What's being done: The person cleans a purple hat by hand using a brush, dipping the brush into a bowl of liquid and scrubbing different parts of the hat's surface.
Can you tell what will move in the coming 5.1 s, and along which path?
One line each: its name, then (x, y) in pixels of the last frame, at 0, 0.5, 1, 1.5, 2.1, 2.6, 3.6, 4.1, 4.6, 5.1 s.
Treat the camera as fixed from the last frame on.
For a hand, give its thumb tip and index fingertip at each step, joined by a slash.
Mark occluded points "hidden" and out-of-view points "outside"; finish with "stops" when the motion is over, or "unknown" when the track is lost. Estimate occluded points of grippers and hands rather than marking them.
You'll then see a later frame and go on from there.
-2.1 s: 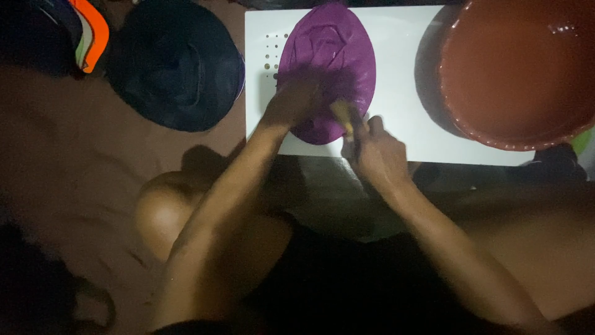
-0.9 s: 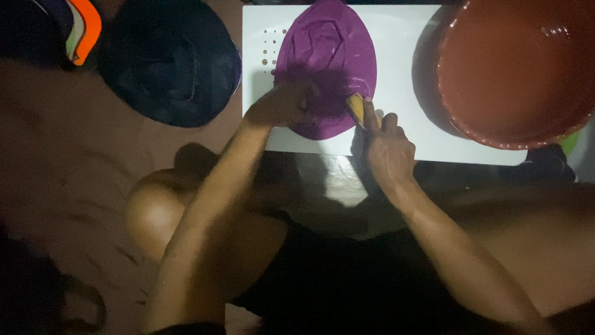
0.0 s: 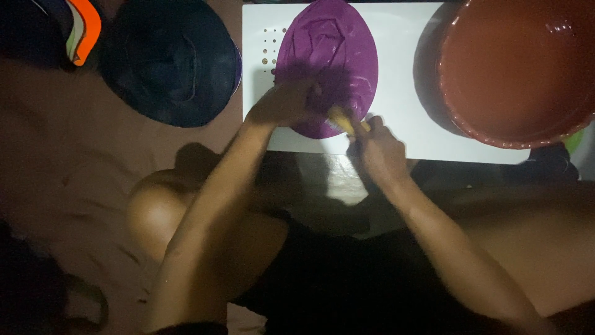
purple bucket hat: (327, 68) (328, 67) (329, 66) (330, 66) (332, 70) (336, 73) (341, 71) (334, 75) (327, 81) (328, 82)
yellow scrub brush: (345, 122) (348, 113) (349, 126) (362, 114) (525, 41) (503, 67) (564, 43) (566, 52) (557, 48) (385, 106)
left hand: (323, 113)/(320, 85) (319, 109)/(322, 96) (324, 110)/(321, 100) (320, 104)/(323, 96) (321, 108)/(328, 100) (325, 102)/(323, 103) (324, 105)/(331, 90) (328, 101)/(320, 105) (332, 107)/(324, 112) (333, 106)/(323, 87)
right hand: (354, 139)/(348, 116) (354, 138)/(355, 105) (365, 136)/(355, 121) (376, 118)/(370, 110) (506, 61)/(550, 30) (503, 80)/(525, 75) (542, 60)/(548, 52) (534, 54)/(556, 51) (530, 54)/(549, 67) (384, 119)/(389, 101)

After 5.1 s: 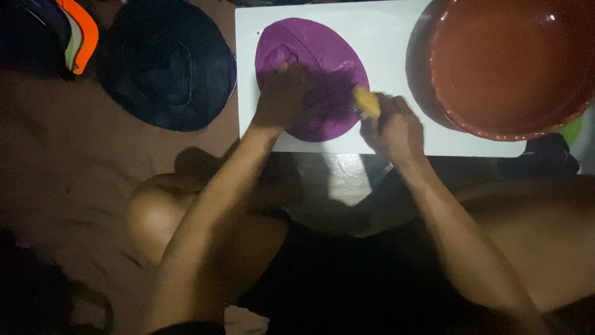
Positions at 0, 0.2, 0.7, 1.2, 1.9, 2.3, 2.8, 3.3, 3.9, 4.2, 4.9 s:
yellow scrub brush: (367, 102) (357, 109) (360, 111) (353, 108) (353, 103) (339, 118) (350, 106) (351, 103) (354, 94) (346, 99) (343, 107)
left hand: (319, 104)/(308, 85) (328, 129)/(322, 78) (325, 128)/(321, 74) (319, 108)/(320, 78) (315, 102)/(318, 79) (313, 99)/(312, 81) (301, 73)/(294, 79) (290, 69)/(294, 62) (305, 89)/(310, 75) (304, 79)/(304, 84) (311, 91)/(311, 82)
right hand: (366, 114)/(371, 97) (357, 121)/(362, 98) (364, 127)/(361, 102) (357, 123)/(358, 96) (358, 119)/(360, 91) (348, 123)/(354, 100) (352, 127)/(359, 96) (353, 123)/(359, 91) (349, 121)/(364, 82) (351, 115)/(363, 94) (349, 128)/(352, 98)

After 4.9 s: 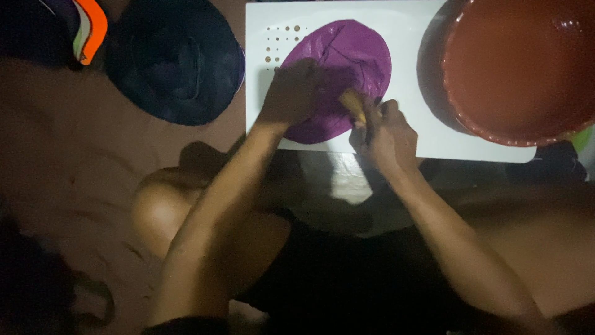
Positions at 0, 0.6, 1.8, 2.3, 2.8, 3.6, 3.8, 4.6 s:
yellow scrub brush: (354, 105) (367, 100) (341, 96) (363, 80) (345, 91) (363, 80) (344, 86) (356, 89)
left hand: (322, 88)/(322, 79) (320, 111)/(329, 71) (327, 115)/(333, 68) (320, 115)/(324, 75) (327, 111)/(328, 71) (324, 116)/(330, 77) (325, 108)/(329, 69) (304, 89)/(309, 70)
right hand: (359, 127)/(364, 97) (367, 122)/(376, 89) (349, 118)/(352, 87) (362, 99)/(373, 68) (355, 105)/(356, 82) (363, 92)/(376, 67) (351, 103)/(355, 74) (356, 107)/(366, 77)

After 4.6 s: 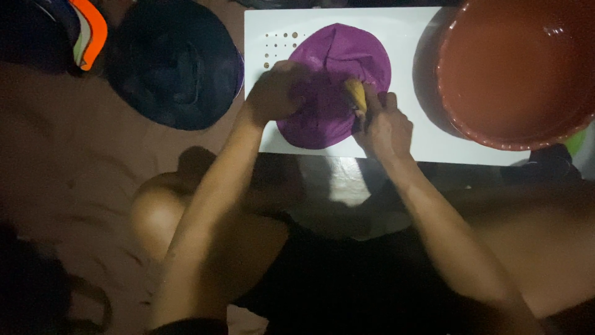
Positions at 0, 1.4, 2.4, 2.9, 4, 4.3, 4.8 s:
purple bucket hat: (334, 86) (334, 86) (339, 83) (338, 87) (340, 91) (342, 88) (347, 87)
yellow scrub brush: (356, 96) (355, 92) (358, 91) (344, 97) (363, 89) (352, 106) (374, 94)
left hand: (304, 96)/(310, 77) (313, 88)/(307, 84) (325, 121)/(321, 68) (317, 126)/(320, 70) (336, 136)/(337, 87) (339, 97)/(340, 76) (323, 89)/(326, 83)
right hand: (356, 113)/(365, 84) (356, 115)/(365, 83) (358, 111)/(372, 82) (356, 116)/(351, 85) (364, 109)/(374, 81) (359, 118)/(360, 87) (376, 116)/(389, 81)

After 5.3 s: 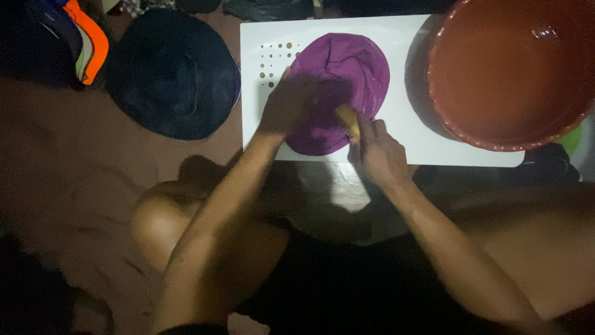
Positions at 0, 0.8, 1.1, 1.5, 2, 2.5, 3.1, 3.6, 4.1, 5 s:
yellow scrub brush: (350, 122) (375, 87) (360, 103) (349, 113) (333, 128) (353, 106) (348, 98) (359, 78) (481, 34) (515, 44)
left hand: (319, 94)/(318, 84) (331, 108)/(328, 93) (325, 102)/(322, 92) (331, 117)/(330, 96) (317, 124)/(329, 94) (313, 132)/(326, 85) (317, 130)/(314, 67) (325, 128)/(317, 72) (322, 105)/(319, 80) (336, 106)/(324, 92)
right hand: (353, 141)/(359, 109) (376, 101)/(390, 75) (357, 115)/(369, 90) (355, 133)/(358, 106) (339, 142)/(340, 122) (354, 124)/(362, 92) (354, 118)/(359, 100) (359, 100)/(366, 71) (472, 51)/(493, 33) (503, 65)/(542, 46)

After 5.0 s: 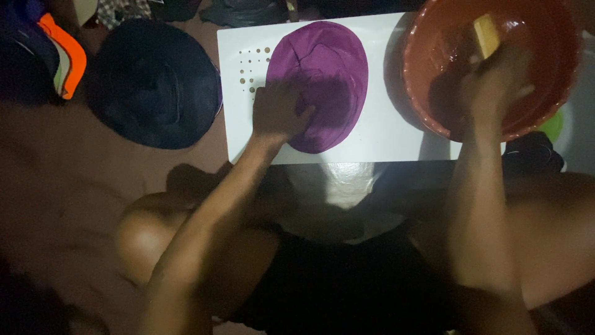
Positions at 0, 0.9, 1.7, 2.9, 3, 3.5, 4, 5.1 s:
purple bucket hat: (318, 86) (315, 88) (316, 90) (305, 93) (304, 92) (304, 94) (310, 97) (310, 100)
yellow scrub brush: (486, 37) (426, 37) (349, 90) (329, 117) (342, 102) (337, 88) (343, 88) (329, 116)
left hand: (315, 108)/(303, 95) (341, 161)/(333, 114) (321, 134)/(318, 103) (313, 104)/(311, 99) (302, 105)/(303, 95) (318, 86)/(310, 90) (321, 82)/(320, 82) (317, 85)/(303, 81)
right hand: (476, 59)/(512, 38) (419, 59)/(440, 34) (348, 102)/(362, 77) (333, 129)/(338, 104) (344, 116)/(354, 87) (342, 98)/(353, 73) (345, 99)/(357, 76) (344, 127)/(343, 109)

